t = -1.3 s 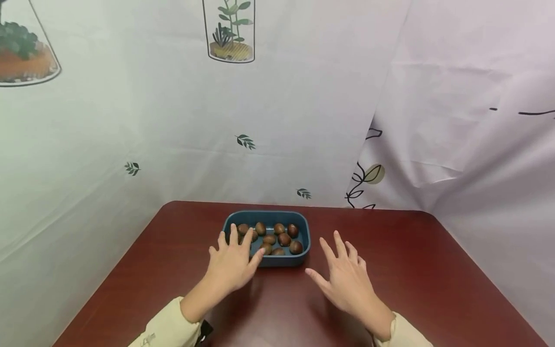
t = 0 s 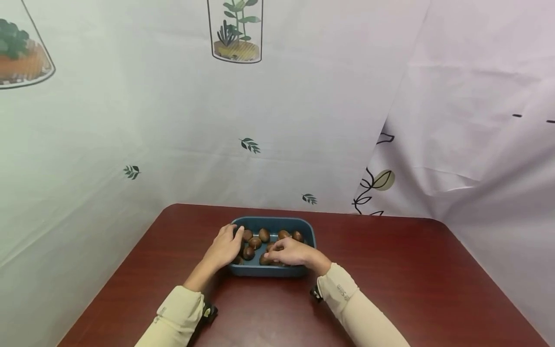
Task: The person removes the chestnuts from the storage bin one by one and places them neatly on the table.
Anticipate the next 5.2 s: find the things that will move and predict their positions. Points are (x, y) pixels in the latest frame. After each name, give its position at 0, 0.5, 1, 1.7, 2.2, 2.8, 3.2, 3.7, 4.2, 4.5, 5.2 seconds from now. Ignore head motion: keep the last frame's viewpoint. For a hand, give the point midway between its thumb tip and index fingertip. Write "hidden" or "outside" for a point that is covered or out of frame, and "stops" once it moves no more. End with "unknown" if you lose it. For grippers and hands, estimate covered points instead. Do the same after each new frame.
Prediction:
brown chestnut: (279, 261) (272, 260) (264, 259) (308, 236) (332, 239) (321, 249) stops
brown chestnut: (266, 259) (254, 259) stops
right hand: (264, 262) (253, 265) (254, 261) (306, 234) (330, 236) (331, 249) (327, 243) (294, 237) (277, 247) (271, 253) (270, 251)

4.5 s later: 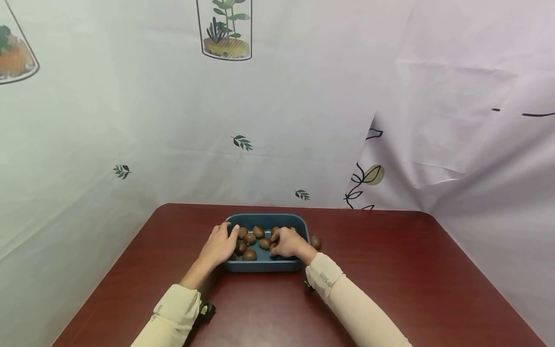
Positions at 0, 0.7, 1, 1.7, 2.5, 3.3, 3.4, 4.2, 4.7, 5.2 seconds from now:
brown chestnut: (275, 248) (278, 249) (303, 229) (330, 238) (327, 242) stops
right hand: (265, 250) (264, 247) (293, 231) (326, 236) (321, 241) stops

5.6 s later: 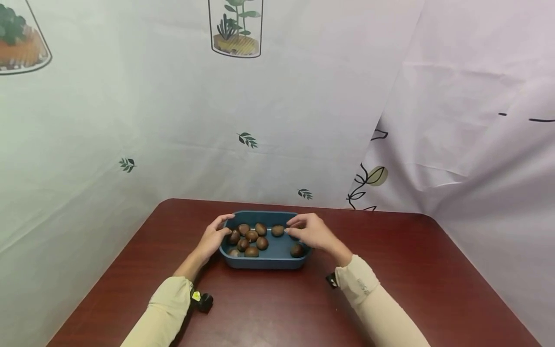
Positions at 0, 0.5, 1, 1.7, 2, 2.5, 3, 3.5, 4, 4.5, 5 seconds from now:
brown chestnut: (251, 252) (251, 252) (251, 253) (244, 253) (244, 251) (253, 247) (305, 231) (338, 239) (344, 241) stops
right hand: (283, 231) (248, 251) (239, 257) (236, 257) (234, 255) (247, 245) (302, 230) (334, 234) (341, 239) (341, 241) (341, 234)

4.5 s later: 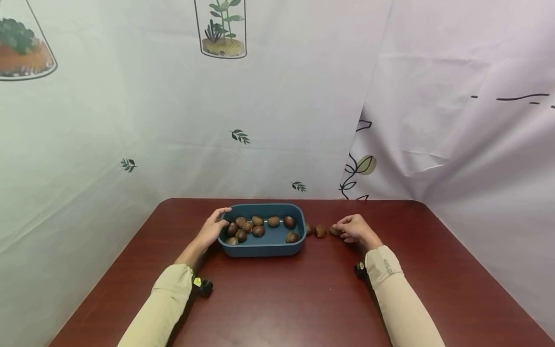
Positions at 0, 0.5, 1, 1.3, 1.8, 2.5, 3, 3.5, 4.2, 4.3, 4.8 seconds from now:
brown chestnut: (292, 237) (292, 237) (292, 237) (287, 237) (277, 238) (270, 238) (311, 224) (343, 227) (349, 232) stops
right hand: (332, 228) (332, 221) (278, 228) (271, 229) (264, 244) (259, 246) (303, 222) (339, 224) (348, 232) (348, 233) (344, 224)

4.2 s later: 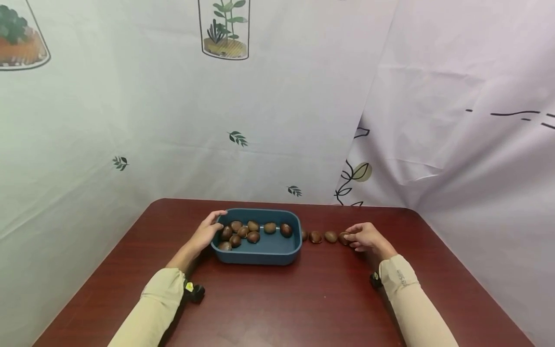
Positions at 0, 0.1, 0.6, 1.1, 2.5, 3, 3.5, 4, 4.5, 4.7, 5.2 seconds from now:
brown chestnut: (286, 229) (286, 229) (286, 229) (286, 229) (272, 238) (261, 244) (275, 234) (308, 231) (310, 242) (309, 245) (307, 247)
right hand: (344, 238) (344, 239) (341, 230) (296, 215) (261, 239) (253, 247) (269, 237) (303, 233) (307, 246) (304, 249) (301, 252)

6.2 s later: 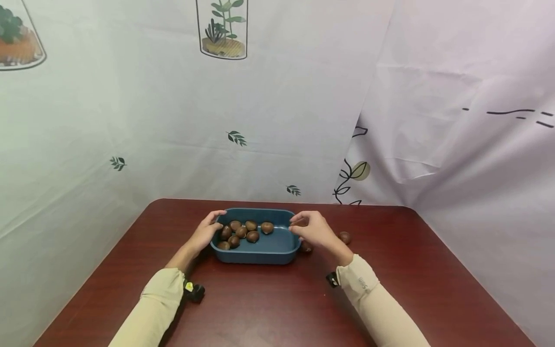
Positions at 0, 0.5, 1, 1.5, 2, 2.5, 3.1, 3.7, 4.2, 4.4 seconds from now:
brown chestnut: (267, 228) (267, 228) (262, 228) (256, 243) (281, 231) (315, 233) (321, 245) stops
right hand: (286, 228) (259, 229) (253, 234) (249, 249) (276, 235) (311, 234) (317, 247) (318, 248) (316, 235) (302, 227)

